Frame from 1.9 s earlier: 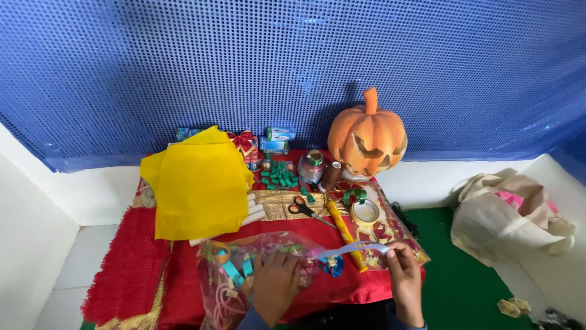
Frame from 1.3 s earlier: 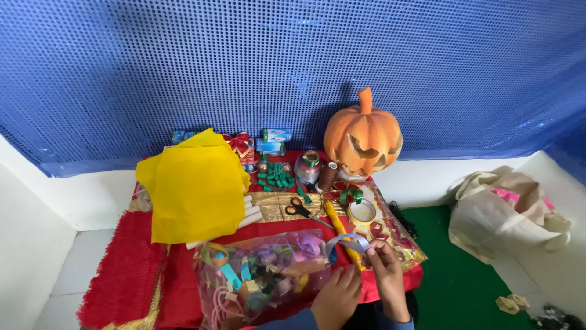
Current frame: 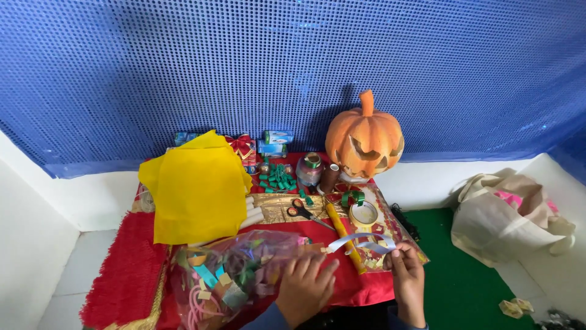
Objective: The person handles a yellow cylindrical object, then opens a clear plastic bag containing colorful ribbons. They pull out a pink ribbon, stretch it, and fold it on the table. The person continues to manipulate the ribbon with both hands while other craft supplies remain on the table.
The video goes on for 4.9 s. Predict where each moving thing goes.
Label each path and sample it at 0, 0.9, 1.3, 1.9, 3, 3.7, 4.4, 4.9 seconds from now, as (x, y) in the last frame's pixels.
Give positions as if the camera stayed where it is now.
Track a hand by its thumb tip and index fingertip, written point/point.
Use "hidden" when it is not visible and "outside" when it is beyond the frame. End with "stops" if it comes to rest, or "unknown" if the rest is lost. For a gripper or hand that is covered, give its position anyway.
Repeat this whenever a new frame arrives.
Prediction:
clear plastic bag of colorful ribbons: (236, 273) (230, 273) (224, 273) (228, 271) (225, 271) (225, 272) (220, 270) (259, 262)
pale blue ribbon strip: (363, 239) (353, 252) (463, 244) (406, 247) (405, 248) (303, 246) (302, 237) (261, 232)
left hand: (334, 277)/(335, 262) (294, 243)/(292, 240) (269, 239)/(270, 228) (296, 262)/(294, 239) (270, 264)/(270, 254) (284, 264)/(275, 247) (288, 227)/(282, 239) (249, 207)/(248, 209)
right hand: (397, 251)/(393, 249) (395, 255)/(392, 256) (469, 260)/(465, 263) (426, 257)/(424, 255) (416, 257)/(412, 254) (309, 256)/(311, 259) (286, 250)/(282, 247) (257, 228)/(271, 233)

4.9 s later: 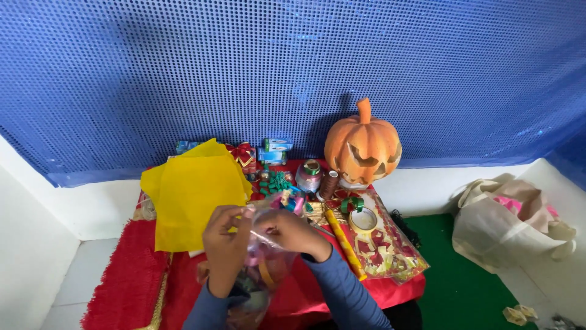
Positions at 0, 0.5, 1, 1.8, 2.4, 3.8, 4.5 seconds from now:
clear plastic bag of colorful ribbons: (259, 266) (239, 245) (232, 243) (221, 233) (192, 227) stops
pale blue ribbon strip: (261, 237) (233, 215) (231, 225) (214, 197) hidden hidden hidden
left hand: (249, 212)/(249, 215) (202, 209)/(206, 210) (192, 209)/(193, 212) (195, 170)/(189, 175) (241, 185)/(238, 173) (267, 205)/(272, 195) (275, 208)/(282, 199)
right hand: (258, 233)/(271, 238) (252, 215)/(241, 211) (265, 198)/(246, 172) (404, 165)/(402, 157) (368, 174)/(365, 164) (304, 190)/(303, 164) (336, 182)/(340, 157)

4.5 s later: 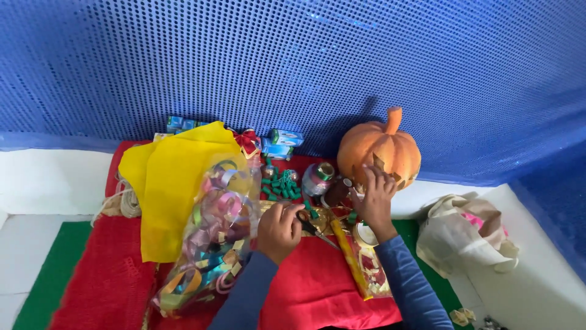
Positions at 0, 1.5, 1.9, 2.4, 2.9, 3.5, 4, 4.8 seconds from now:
pink ribbon roll: (319, 177) (319, 177) (319, 177) (319, 177) (319, 177) (318, 175) (304, 192) (295, 207)
small green ribbon roll: (323, 171) (323, 171) (323, 171) (323, 171) (323, 171) (321, 169) (316, 183) (319, 184)
left hand: (291, 215)/(302, 206) (293, 214)/(303, 206) (294, 215)/(303, 207) (293, 214)/(302, 207) (293, 215)/(303, 208) (293, 214)/(303, 208) (299, 213)/(293, 188) (286, 207)/(290, 192)
right hand: (351, 189)/(364, 165) (317, 189)/(324, 172) (318, 186)/(323, 170) (316, 184)/(323, 168) (315, 184)/(320, 169) (318, 179)/(325, 167) (312, 192)/(308, 182) (320, 193)/(313, 185)

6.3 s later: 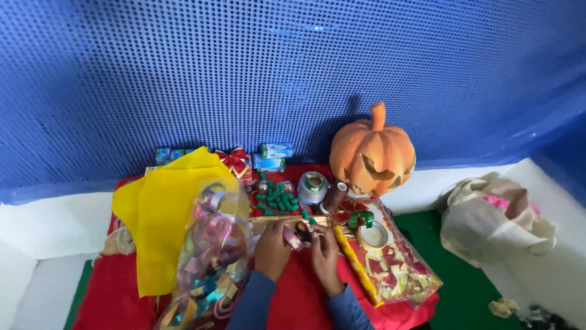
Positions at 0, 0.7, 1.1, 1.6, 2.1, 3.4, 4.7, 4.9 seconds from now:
pink ribbon roll: (291, 237) (288, 234) (294, 231) (292, 232) (293, 230) (293, 230) (278, 226) (278, 226)
left hand: (290, 238)/(289, 221) (286, 237)/(284, 222) (291, 232)/(280, 216) (291, 233)/(284, 217) (293, 230)/(283, 213) (285, 232)/(281, 220) (272, 224)/(266, 219) (276, 224)/(268, 220)
right hand: (317, 233)/(312, 227) (299, 242)/(300, 233) (309, 238)/(310, 236) (307, 239)/(307, 236) (308, 238)/(306, 240) (311, 241)/(308, 243) (305, 241)/(301, 236) (303, 242)/(301, 237)

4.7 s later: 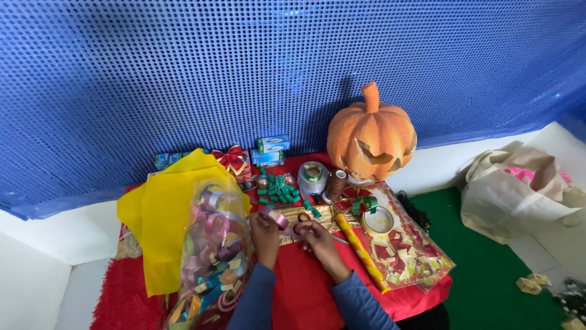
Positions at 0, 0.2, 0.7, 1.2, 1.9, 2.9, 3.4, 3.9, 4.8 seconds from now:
pink ribbon roll: (275, 218) (275, 218) (280, 217) (288, 219) (290, 222) (287, 220) (290, 222) (290, 222) (287, 218)
left hand: (268, 217)/(261, 213) (272, 217)/(263, 214) (280, 218)/(270, 211) (281, 222)/(274, 211) (280, 222)/(281, 210) (278, 221)/(278, 210) (281, 222)/(281, 211) (281, 222)/(280, 211) (287, 217)/(280, 212)
right hand: (301, 230)/(297, 225) (299, 232)/(297, 227) (293, 235)/(294, 220) (310, 226)/(311, 222) (301, 227)/(303, 226) (347, 225)/(348, 225) (388, 231)/(390, 233) (394, 234)/(396, 238) (348, 208)/(346, 206)

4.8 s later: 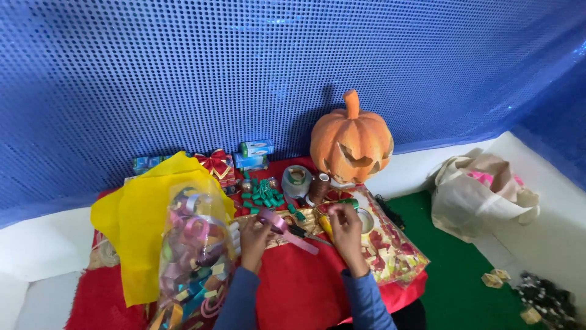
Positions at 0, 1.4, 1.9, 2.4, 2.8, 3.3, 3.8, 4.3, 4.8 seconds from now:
pink ribbon roll: (272, 221) (286, 223) (281, 218) (264, 223) (273, 230) (279, 233) (283, 234) (285, 236) (281, 240)
left hand: (272, 220)/(264, 215) (257, 215)/(272, 211) (277, 223)/(267, 210) (266, 226)/(258, 218) (276, 235)/(275, 225) (282, 236)/(280, 221) (286, 247)/(282, 206) (281, 247)/(279, 206) (288, 243)/(279, 210)
right hand: (331, 209)/(330, 207) (297, 218)/(296, 219) (299, 217)/(292, 214) (311, 212)/(299, 207) (280, 239)/(282, 218) (288, 228)/(287, 225) (291, 226)/(289, 224) (300, 220)/(299, 216) (305, 216)/(305, 213)

